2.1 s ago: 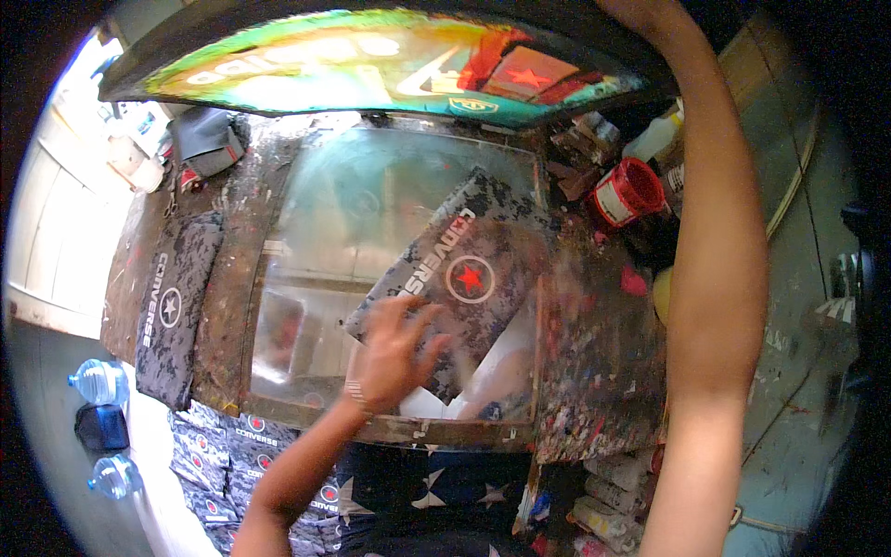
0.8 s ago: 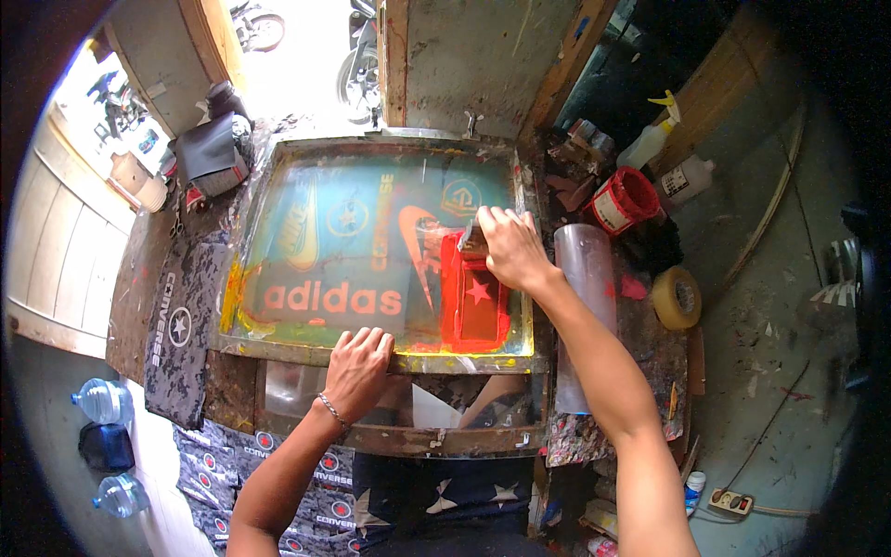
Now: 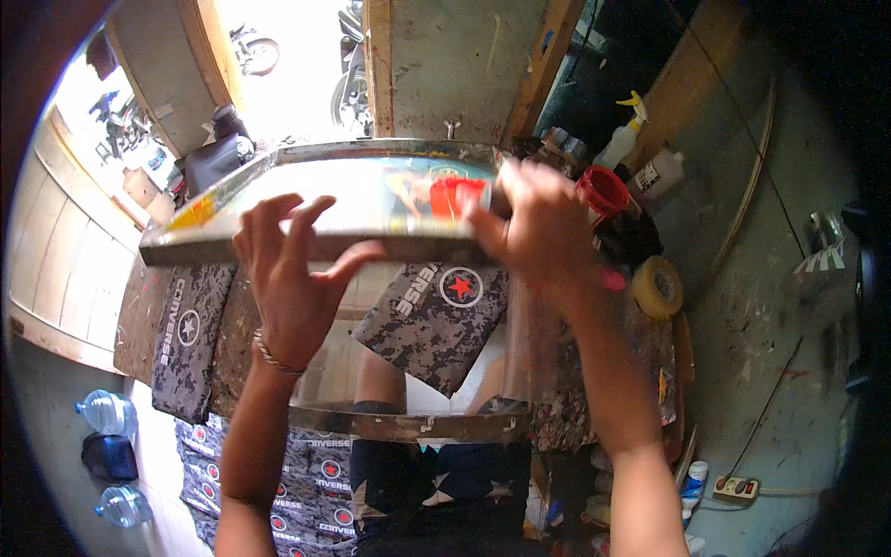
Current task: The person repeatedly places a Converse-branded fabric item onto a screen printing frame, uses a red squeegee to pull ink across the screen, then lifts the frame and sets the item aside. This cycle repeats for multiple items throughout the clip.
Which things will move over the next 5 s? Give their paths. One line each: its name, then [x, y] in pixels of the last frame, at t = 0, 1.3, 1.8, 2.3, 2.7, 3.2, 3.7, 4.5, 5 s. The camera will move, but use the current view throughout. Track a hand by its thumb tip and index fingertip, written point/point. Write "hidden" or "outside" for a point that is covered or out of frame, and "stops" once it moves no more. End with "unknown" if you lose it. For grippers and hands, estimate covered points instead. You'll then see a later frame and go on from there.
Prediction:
screen printing frame: [348, 202] hidden hidden [405, 129] [364, 134] [403, 112] [399, 113] [396, 122] [392, 115]
small squeegee: [494, 202] hidden hidden hidden [519, 67] hidden hidden hidden hidden
camouflage Converse fabric piece: [443, 309] outside outside outside stops
camouflage Converse fabric piece: [191, 329] [191, 329] [191, 329] [191, 329] [456, 294] [453, 297] [456, 298] [457, 301] [446, 373]
clear plastic sheet with red star: [543, 341] [543, 341] [543, 341] [543, 341] [543, 341] [543, 341] [543, 341] [543, 341] [484, 303]
left hand: [360, 270]/[329, 227] outside outside [272, 524]/[264, 523] [387, 367]/[396, 327] [396, 359]/[404, 313] [397, 363]/[406, 319] [395, 359]/[394, 311] [458, 343]/[463, 321]

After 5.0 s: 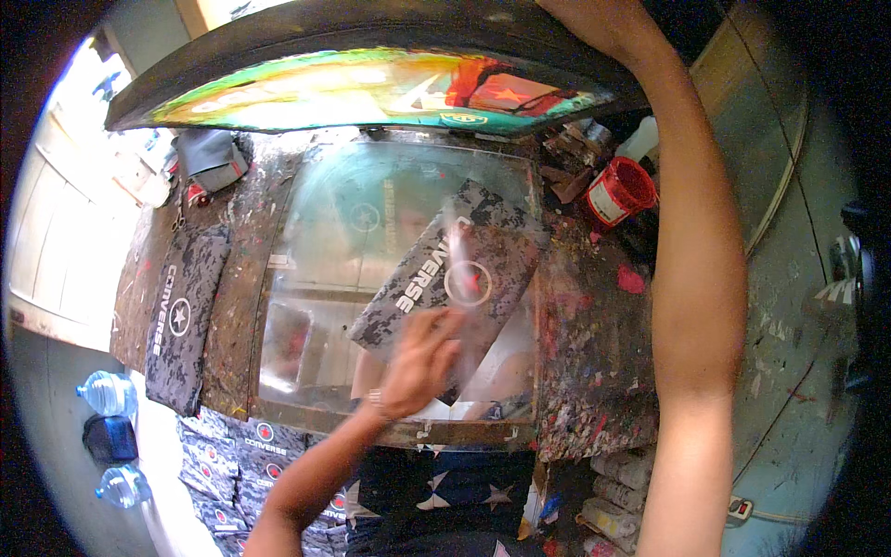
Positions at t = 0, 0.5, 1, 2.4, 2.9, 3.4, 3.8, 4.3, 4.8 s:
screen printing frame: [379, 77] [365, 230] [372, 239] [334, 108] [376, 86] [398, 75] [409, 71] [385, 71] [363, 82]
small squeegee: hidden [470, 319] [474, 321] [532, 46] hidden hidden hidden hidden hidden
camouflage Converse fabric piece: [452, 285] [452, 285] [452, 285] [429, 306] [337, 391] [255, 440] [328, 405] stops
left hand: [454, 341]/[461, 315] [372, 341]/[362, 310] [389, 366]/[370, 340] [382, 386]/[379, 360] [283, 464]/[286, 454] [273, 489]/[268, 489] [356, 424]/[354, 430] unknown
right hand: outside [467, 335]/[487, 299] [498, 319]/[485, 298] [504, 25]/[541, 43] unknown

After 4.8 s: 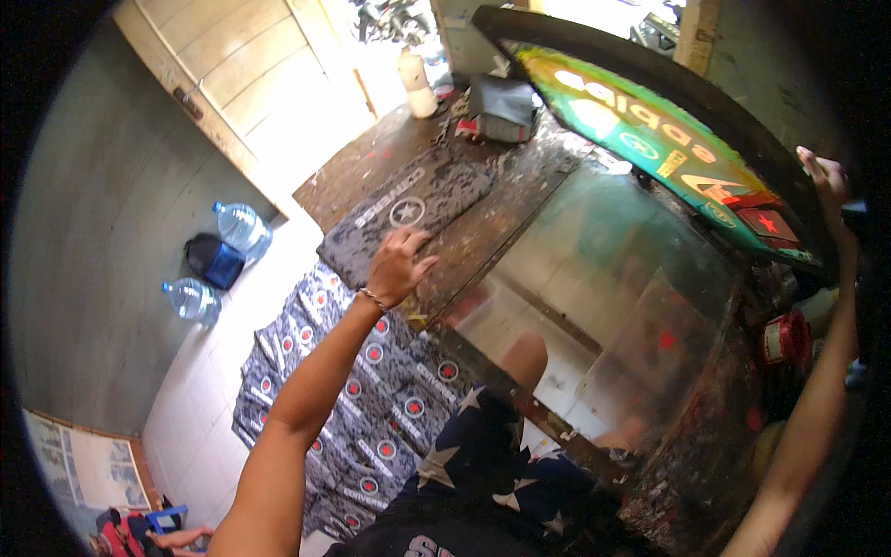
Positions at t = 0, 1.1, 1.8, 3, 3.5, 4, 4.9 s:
screen printing frame: [661, 139] [668, 139] [670, 132] [668, 132] [674, 136] stops
bundle of camouflage Converse fabric: [408, 214] [404, 213] [408, 207] [413, 207] [481, 187] [556, 321] [558, 331]
left hand: [438, 260]/[429, 238] [410, 254]/[404, 242] [387, 224]/[392, 215] [407, 227]/[400, 223] [491, 212]/[488, 210] [589, 377]/[571, 351] [553, 271]/[543, 266]
right hand: [804, 147]/[808, 158] [799, 133]/[812, 167] [799, 135]/[813, 168] [797, 140]/[811, 178] [793, 132]/[804, 164] stops

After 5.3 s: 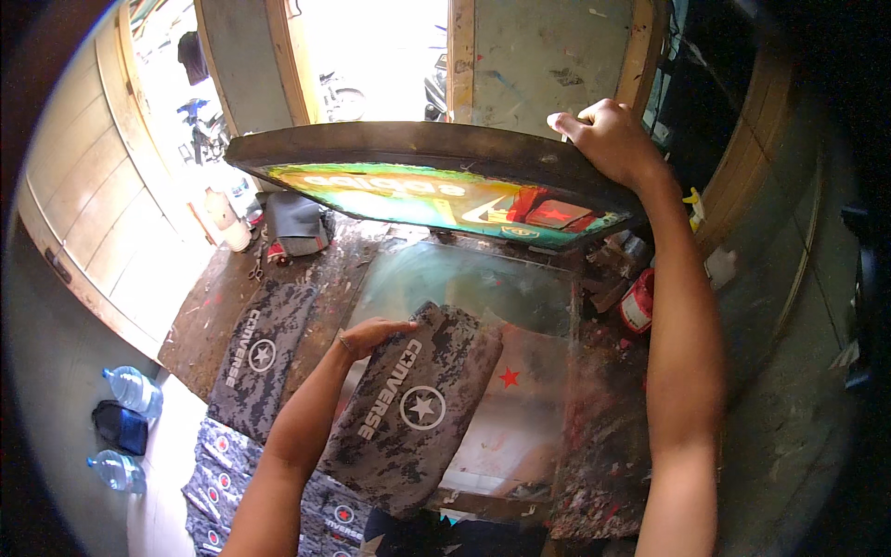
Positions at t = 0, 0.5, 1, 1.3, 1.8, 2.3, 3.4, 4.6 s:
small squeegee: [565, 131] [572, 122] [581, 123] [580, 122] stops
bundle of camouflage Converse fabric: [418, 404] [388, 412] [383, 402] [387, 403] [390, 412] stops
left hand: [412, 323]/[414, 332] [362, 336]/[362, 327] [362, 315]/[360, 301] [369, 307]/[370, 304] [384, 333]/[378, 309] [373, 325]/[369, 297] [365, 325]/[369, 316] [371, 328]/[363, 318]
right hand: [554, 118]/[583, 144] [556, 111]/[594, 140] [565, 112]/[596, 140] [567, 107]/[598, 138] [565, 103]/[601, 136] [562, 111]/[596, 142] stops

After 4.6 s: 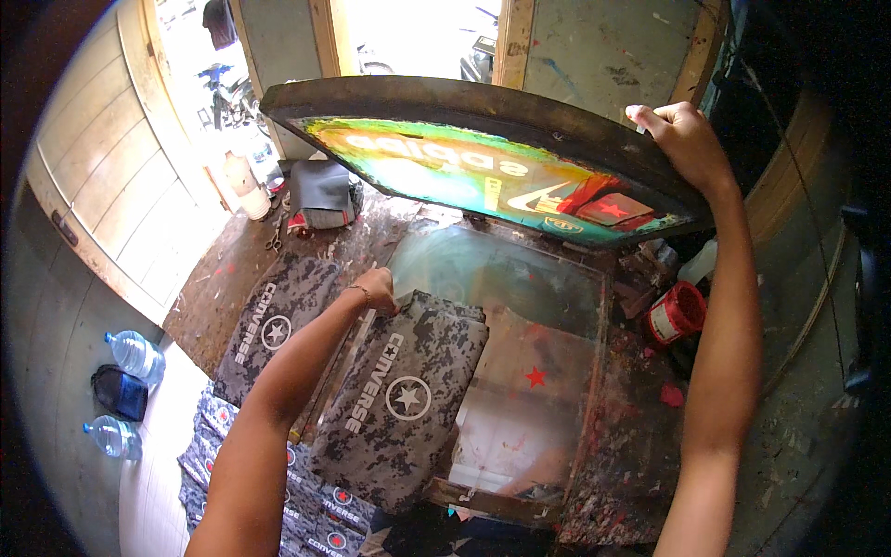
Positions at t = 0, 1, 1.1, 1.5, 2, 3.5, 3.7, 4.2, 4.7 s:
screen printing frame: [484, 163] [484, 168] [484, 166] [486, 165] [485, 167] [485, 171] [484, 177] [492, 182] [478, 183]
left hand: [392, 310]/[384, 299] [388, 315]/[388, 308] [389, 314]/[389, 305] [393, 308]/[392, 301] [396, 310]/[391, 304] [416, 347]/[415, 339] [412, 351]/[411, 336] [403, 346]/[391, 332] [409, 348]/[398, 335]
right hand: [629, 108]/[654, 144] [627, 108]/[655, 143] [629, 110]/[656, 145] [629, 106]/[653, 141] [630, 109]/[652, 142] [637, 111]/[654, 140] [629, 117]/[649, 146] [633, 113]/[644, 138] [631, 116]/[633, 110]

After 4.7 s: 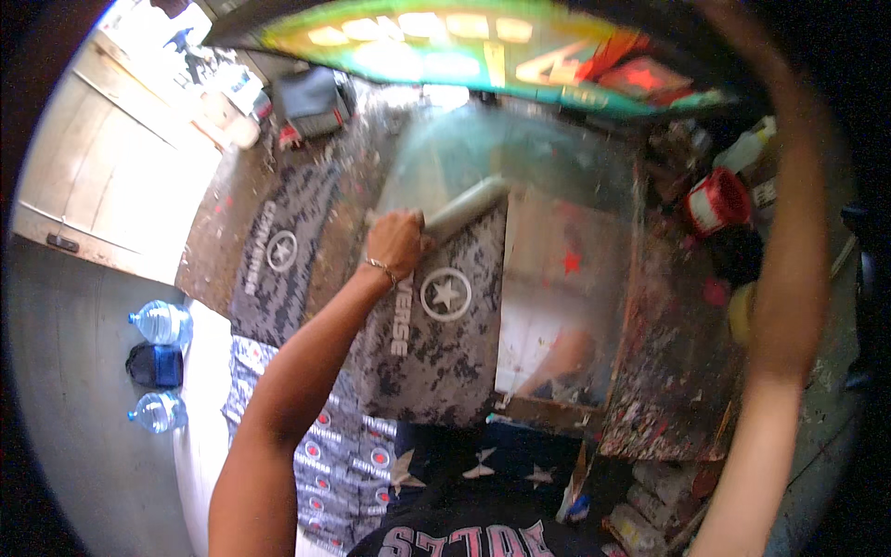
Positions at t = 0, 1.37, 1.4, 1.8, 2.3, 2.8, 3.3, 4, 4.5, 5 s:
screen printing frame: [480, 49] [492, 38] [490, 38] [484, 30] [487, 33] [486, 36] [479, 36] [485, 41] [490, 44] [504, 37]
bundle of camouflage Converse fabric: [441, 299] [430, 289] [431, 289] [429, 279] [429, 273] [427, 270] [414, 273] [416, 269] [410, 269] [408, 268]
left hand: [428, 242]/[415, 230] [378, 331]/[343, 312] [383, 353]/[349, 337] [361, 355]/[372, 350] [354, 353]/[342, 347] [355, 342]/[360, 334] [350, 346]/[330, 326] [347, 333]/[320, 321] [344, 332]/[339, 337] [345, 334]/[330, 348]
right hand: outside outside outside outside/[676, 1] outside/[678, 3] outside outside/[676, 5] outside/[675, 7] outside outside

